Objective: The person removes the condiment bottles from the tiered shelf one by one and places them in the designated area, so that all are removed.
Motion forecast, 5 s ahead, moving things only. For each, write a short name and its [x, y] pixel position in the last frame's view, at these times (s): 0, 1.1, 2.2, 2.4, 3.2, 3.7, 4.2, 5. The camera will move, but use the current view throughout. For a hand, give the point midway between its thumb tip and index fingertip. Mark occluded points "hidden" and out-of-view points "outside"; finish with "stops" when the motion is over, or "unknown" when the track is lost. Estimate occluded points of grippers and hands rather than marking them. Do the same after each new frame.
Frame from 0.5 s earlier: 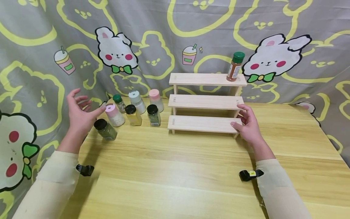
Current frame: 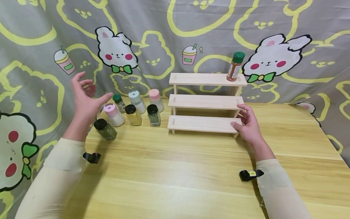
left hand: [96, 82] [144, 56] [190, 52] [199, 53] [226, 57] [238, 60] [242, 61] [239, 60]

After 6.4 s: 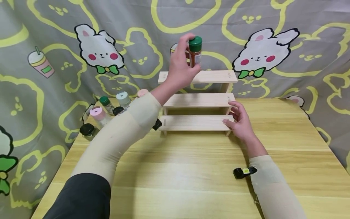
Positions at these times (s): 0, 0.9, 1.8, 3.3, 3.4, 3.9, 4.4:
green-capped bottle of red spice: [195, 54] [165, 62] [135, 75] [116, 116] [115, 117] [116, 123] [116, 129]
left hand: [198, 49] [166, 57] [135, 71] [115, 112] [114, 114] [114, 119] [116, 126]

